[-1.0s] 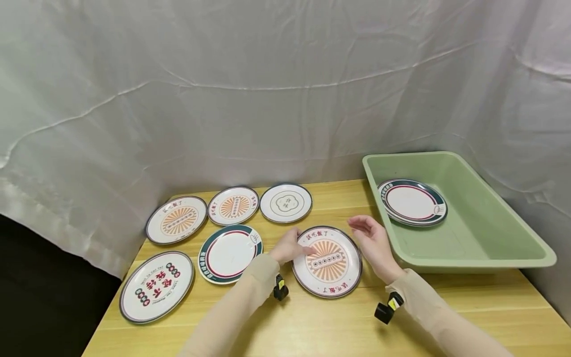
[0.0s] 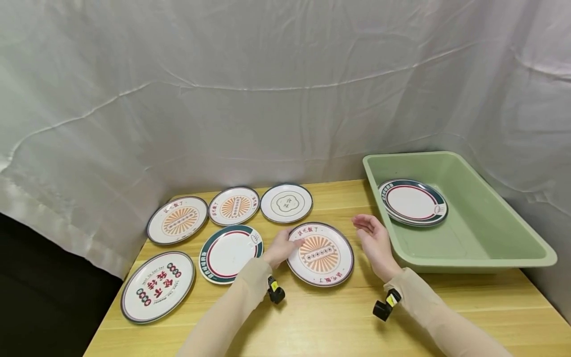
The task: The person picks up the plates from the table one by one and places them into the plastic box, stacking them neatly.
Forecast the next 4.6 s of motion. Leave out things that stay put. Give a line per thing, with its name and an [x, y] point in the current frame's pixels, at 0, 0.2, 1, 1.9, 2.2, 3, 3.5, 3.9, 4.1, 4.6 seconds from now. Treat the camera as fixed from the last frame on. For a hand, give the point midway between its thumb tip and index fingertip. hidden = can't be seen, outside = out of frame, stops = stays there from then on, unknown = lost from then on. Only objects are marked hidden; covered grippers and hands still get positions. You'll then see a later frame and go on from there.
white plate with orange sunburst: [319, 255] [318, 250] [315, 228] [324, 216] [325, 216] [330, 218] [335, 216] [341, 213] [345, 212] [357, 205]
left hand: [304, 234] [302, 232] [295, 217] [296, 207] [295, 208] [305, 209] [307, 206] [308, 204] [309, 202] [319, 199]
right hand: [359, 223] [359, 222] [355, 210] [347, 203] [343, 208] [347, 214] [353, 213] [359, 211] [363, 210] [376, 203]

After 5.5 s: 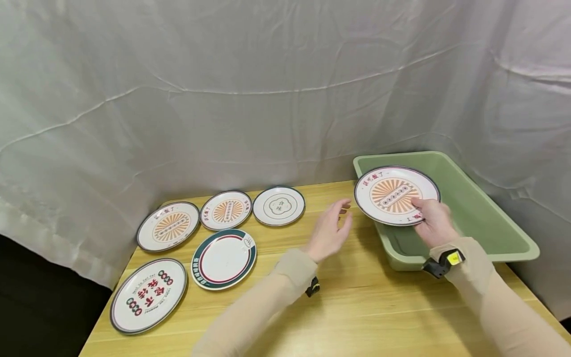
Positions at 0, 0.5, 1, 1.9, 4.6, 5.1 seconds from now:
white plate with orange sunburst: [397, 195] [410, 191] [422, 186] [420, 189] hidden hidden
left hand: [353, 207] [376, 215] [398, 227] [401, 243] [398, 248] [398, 248]

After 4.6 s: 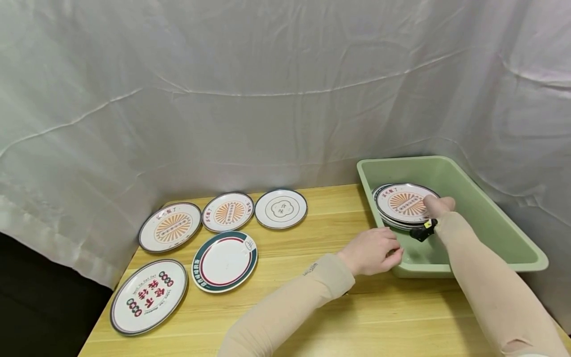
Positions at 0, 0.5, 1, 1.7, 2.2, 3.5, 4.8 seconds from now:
left hand: [400, 253] [400, 254] [401, 250] [351, 218] [300, 207] [211, 233] [212, 254]

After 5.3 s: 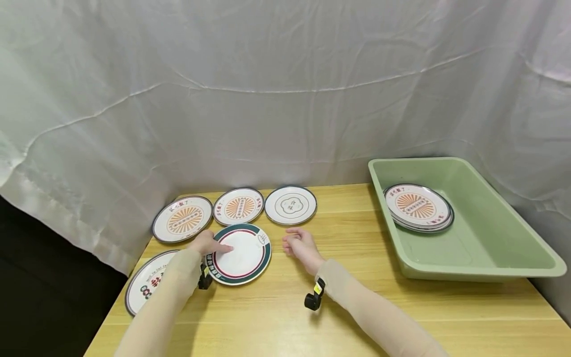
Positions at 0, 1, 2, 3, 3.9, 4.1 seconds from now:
white plate with teal rim: [238, 254] [253, 251] [280, 230] [314, 217] [323, 216] [328, 212]
left hand: [224, 243] [244, 241] [266, 219] [296, 210] [299, 205] [297, 201]
right hand: [288, 236] [308, 228] [330, 210] [335, 206] [344, 211] [350, 208]

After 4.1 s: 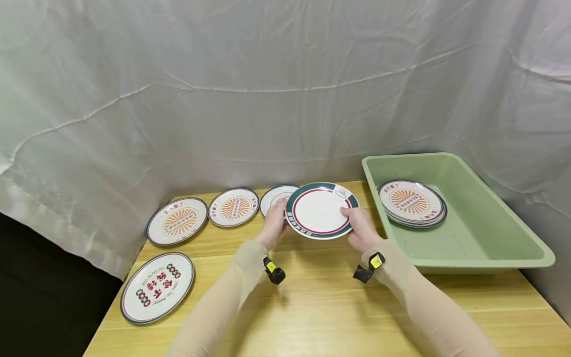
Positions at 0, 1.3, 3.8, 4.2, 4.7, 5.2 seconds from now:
white plate with teal rim: [322, 210] [379, 186] hidden hidden hidden [411, 199]
left hand: [292, 200] [335, 202] [401, 239] unknown
right hand: [344, 206] [401, 185] unknown

